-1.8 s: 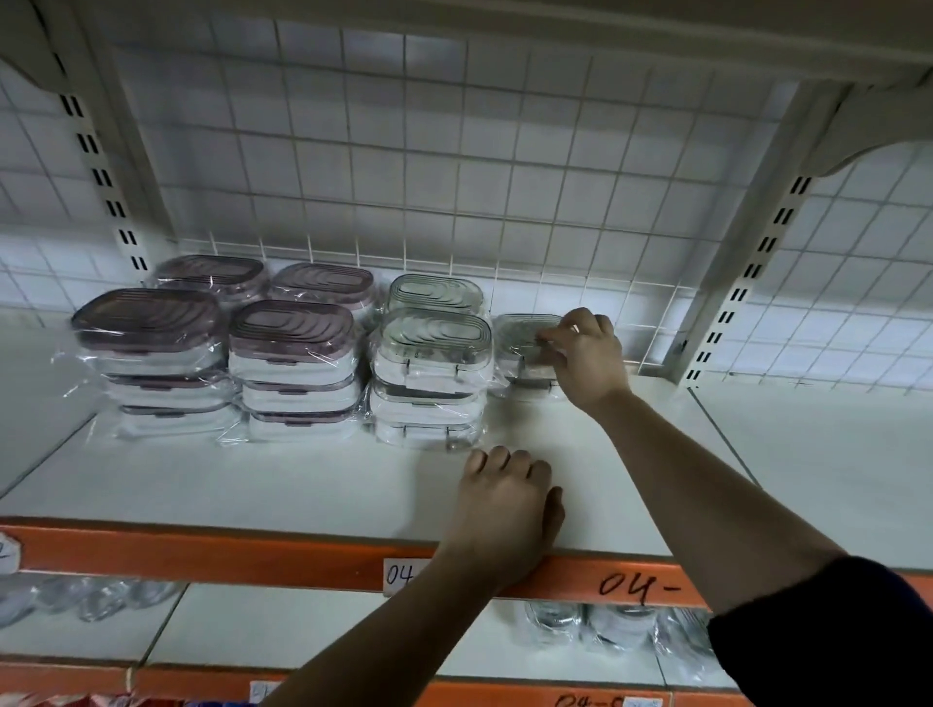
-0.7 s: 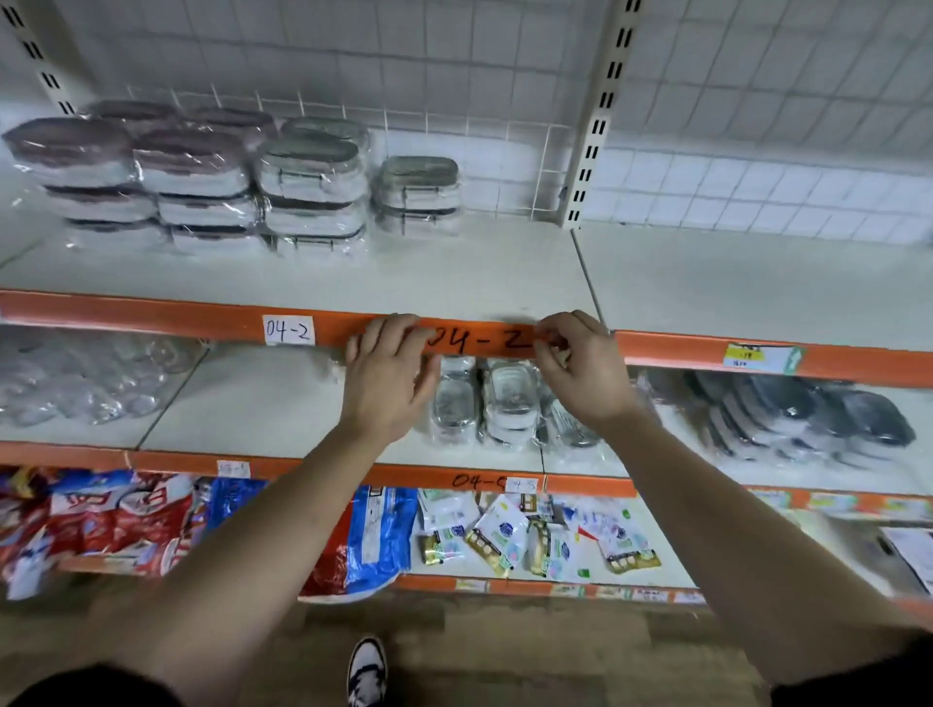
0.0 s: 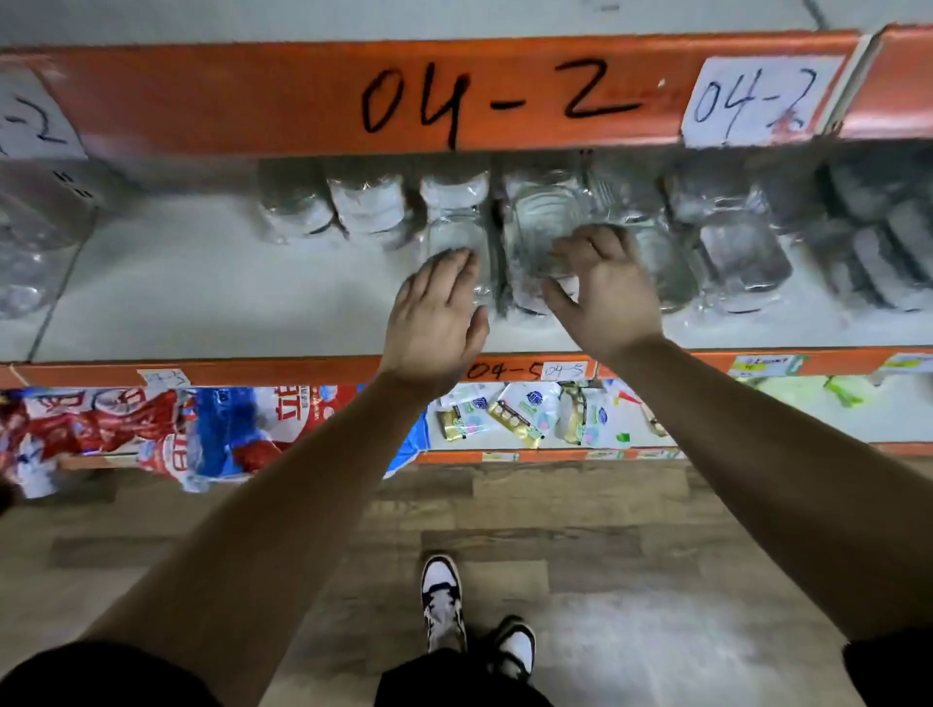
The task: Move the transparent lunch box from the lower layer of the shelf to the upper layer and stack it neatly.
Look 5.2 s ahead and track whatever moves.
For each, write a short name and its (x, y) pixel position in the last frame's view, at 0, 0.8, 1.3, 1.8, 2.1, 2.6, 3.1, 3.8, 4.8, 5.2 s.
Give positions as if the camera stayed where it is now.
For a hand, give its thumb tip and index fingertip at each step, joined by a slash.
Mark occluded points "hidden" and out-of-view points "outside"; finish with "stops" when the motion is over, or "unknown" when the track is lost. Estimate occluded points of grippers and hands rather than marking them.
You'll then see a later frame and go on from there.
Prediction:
clear lunch box with gray-green lid: (458, 251) (454, 277) (443, 379) (311, 102) outside outside outside outside stops
clear lunch box with gray-green lid: (545, 233) (551, 261) (647, 368) (826, 12) outside outside outside outside outside outside
left hand: (478, 307)/(466, 258) (485, 311)/(450, 282) (469, 454)/(426, 368) (364, 256)/(285, 97) outside outside outside outside outside (353, 65)/(353, 48)
right hand: (548, 278)/(560, 256) (531, 294)/(565, 274) (618, 440)/(663, 395) (863, 147)/(895, 31) outside outside outside outside outside outside

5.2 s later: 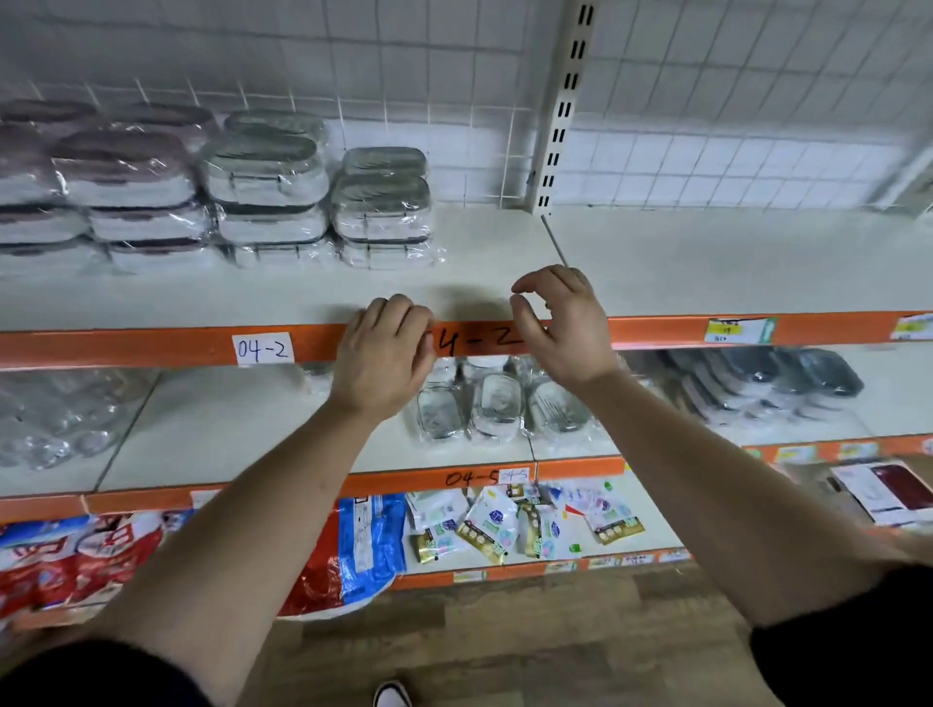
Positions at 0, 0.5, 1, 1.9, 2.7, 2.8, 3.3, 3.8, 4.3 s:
clear lunch box with gray-green lid: (439, 413) (439, 413) (439, 413) (447, 424) (415, 332) (404, 328) (393, 282) (395, 131) (393, 142)
clear lunch box with gray-green lid: (497, 402) (497, 402) (497, 402) (525, 422) (545, 326) (535, 320) (503, 272) (495, 260) (496, 257)
left hand: (422, 334)/(419, 326) (442, 471)/(436, 462) (444, 439)/(442, 413) (460, 457)/(441, 442) (417, 382)/(393, 317) (410, 371)/(386, 313) (423, 316)/(383, 272) (418, 163)/(393, 96) (405, 148)/(418, 120)
right hand: (520, 297)/(518, 293) (515, 471)/(518, 460) (475, 421)/(494, 395) (510, 444)/(527, 433) (543, 355)/(553, 323) (535, 340)/(541, 312) (524, 294)/(512, 273) (491, 278)/(512, 270) (486, 276)/(510, 261)

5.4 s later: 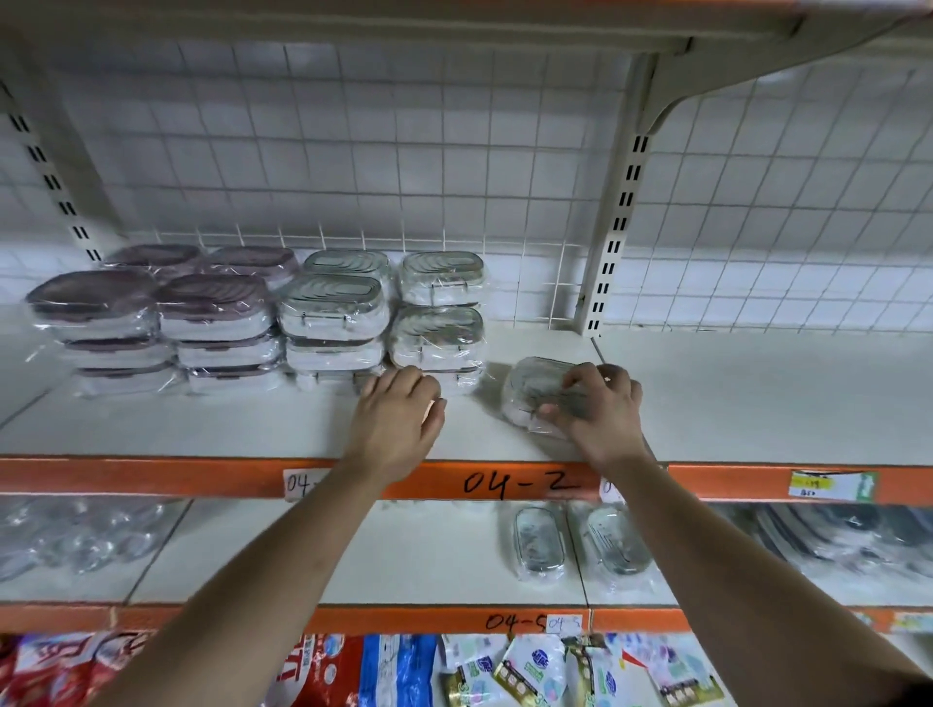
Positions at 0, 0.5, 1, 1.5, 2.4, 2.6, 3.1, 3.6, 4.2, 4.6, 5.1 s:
clear lunch box with gray-green lid: (548, 396) (454, 316) (429, 307) (440, 311) stops
clear lunch box with gray-green lid: (480, 472) (480, 472) (480, 472) (480, 472) (480, 472) (480, 472) (482, 456) (479, 507) (514, 602) (488, 500) (444, 437)
clear lunch box with gray-green lid: (538, 541) (538, 541) (538, 541) (538, 541) (538, 541) (538, 541) (532, 544) (550, 567) (644, 622) (616, 471) (559, 406)
left hand: (437, 400)/(428, 403) (430, 406)/(423, 420) (428, 405)/(421, 418) (440, 424)/(436, 424) (459, 620)/(459, 605) (465, 569)/(465, 542) (503, 469)/(476, 440) (490, 525)/(468, 512) (512, 641)/(478, 600) (470, 521)/(448, 481) (471, 452)/(421, 426)
right hand: (537, 409)/(563, 387) (451, 323)/(474, 298) (426, 309)/(445, 288) (539, 402)/(539, 392) (529, 582)/(535, 550) (517, 563)/(530, 520) (520, 563)/(535, 552) (544, 594)/(558, 579) (646, 674)/(654, 628) (616, 498)/(626, 458) (584, 427)/(566, 405)

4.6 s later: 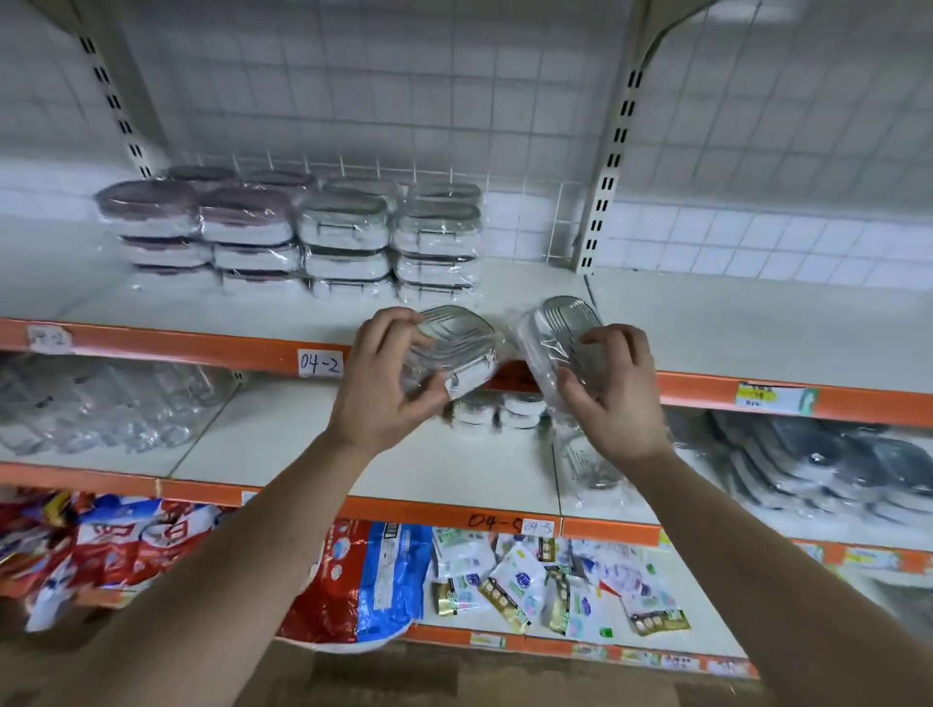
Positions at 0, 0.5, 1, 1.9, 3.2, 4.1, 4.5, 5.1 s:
clear lunch box with gray-green lid: (452, 351) (426, 319) (388, 201) (368, 171) (360, 173) stops
clear lunch box with gray-green lid: (564, 347) (535, 313) (519, 301) (520, 298) (506, 149) (434, 174) (443, 179) (443, 179)
left hand: (439, 373)/(426, 348) (452, 339)/(412, 318) (405, 238)/(389, 192) (363, 176)/(367, 152) (399, 302)/(391, 317) (402, 304)/(395, 318) (399, 306)/(394, 310) (404, 446)/(397, 442)
right hand: (565, 372)/(579, 346) (557, 335)/(545, 318) (532, 300)/(544, 302) (518, 294)/(547, 302) (489, 161)/(528, 153) (434, 149)/(454, 174) (493, 220)/(496, 228) (516, 426)/(518, 434)

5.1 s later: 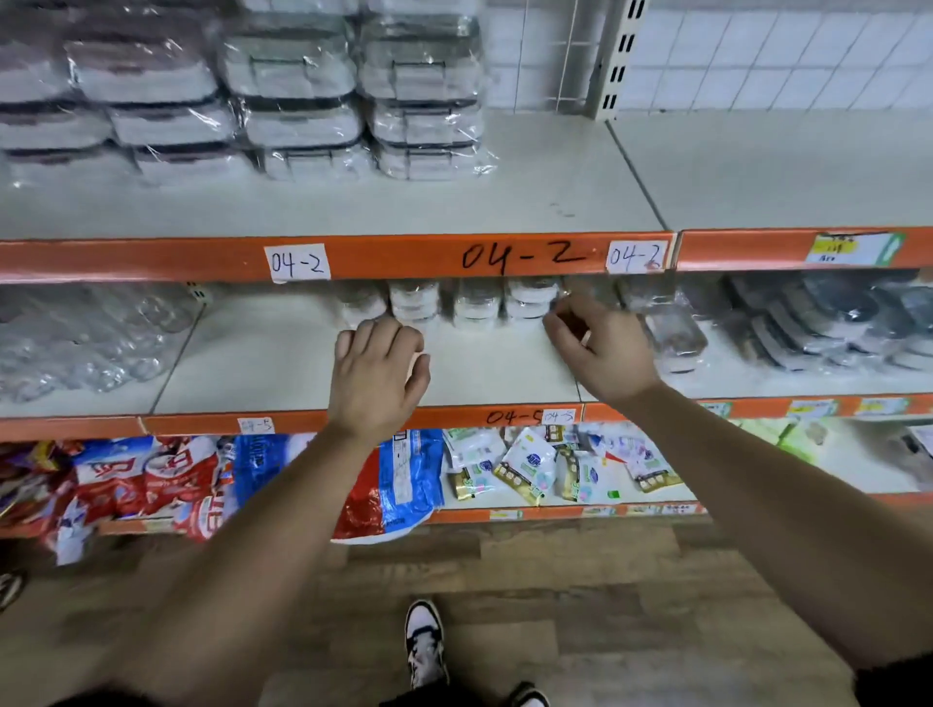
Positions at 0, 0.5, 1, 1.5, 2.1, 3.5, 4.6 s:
clear lunch box with gray-green lid: (360, 300) (360, 300) (360, 300) (361, 287) (391, 352) (423, 170) outside
clear lunch box with gray-green lid: (413, 292) (413, 292) (413, 292) (414, 281) (475, 351) (563, 167) (541, 152)
left hand: (420, 354)/(410, 351) (373, 358)/(367, 355) (369, 308)/(362, 290) (381, 294)/(357, 280) (397, 383)/(377, 367) (452, 219)/(389, 193) (290, 9)/outside
right hand: (554, 316)/(555, 326) (461, 350)/(471, 341) (386, 297)/(398, 262) (409, 296)/(429, 273) (463, 379)/(481, 363) (599, 206)/(573, 186) (545, 159)/(572, 166)

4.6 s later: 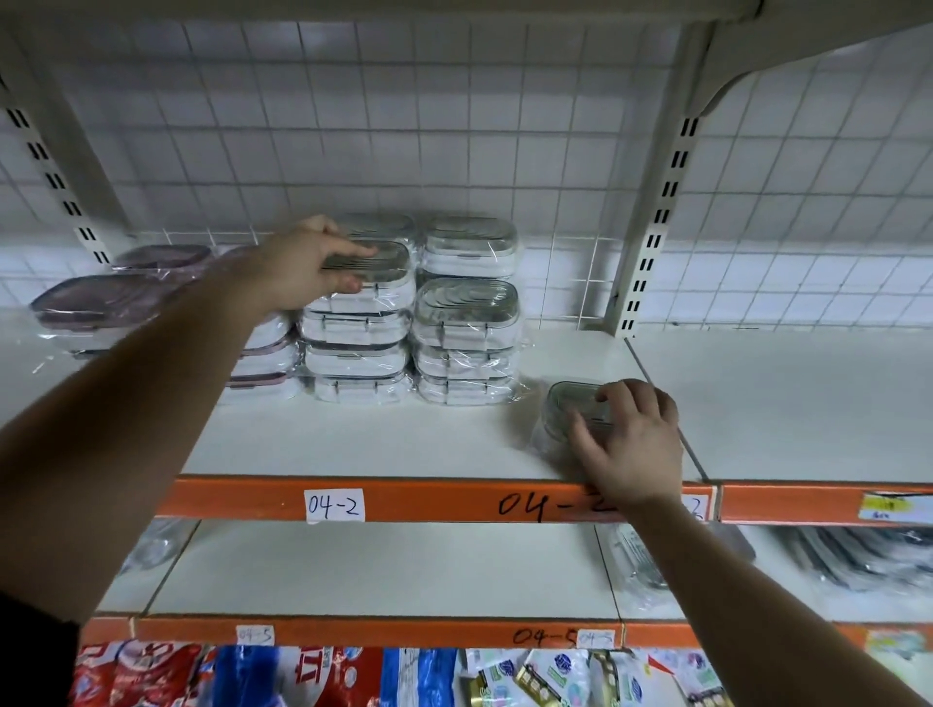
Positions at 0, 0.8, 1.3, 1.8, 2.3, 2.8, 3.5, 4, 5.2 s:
clear lunch box with gray-green lid: (577, 418) (584, 389) (549, 284) (451, 282) (455, 284) (475, 290) hidden hidden hidden
clear lunch box with gray-green lid: (450, 497) (450, 497) (450, 497) (450, 497) (450, 497) (450, 497) (450, 497) (450, 497) (441, 536)
clear lunch box with gray-green lid: (501, 482) (501, 482) (501, 482) (501, 482) (501, 482) (501, 482) (501, 482) (501, 482) (508, 526)
left hand: (358, 287)/(370, 247) (441, 421)/(431, 430) (434, 425)/(423, 437) (432, 426)/(422, 435) (431, 429)/(423, 436) (463, 471)/(449, 453) (493, 606)/(482, 592) (453, 530)/(445, 496) (456, 560)/(434, 548)
right hand: (578, 410)/(603, 408) (580, 403)/(603, 386) (552, 297)/(575, 274) (450, 284)/(471, 268) (480, 290)/(492, 264) (641, 444)/(633, 426) (594, 599)/(586, 585) (502, 522)/(504, 492) (498, 553)/(505, 526)

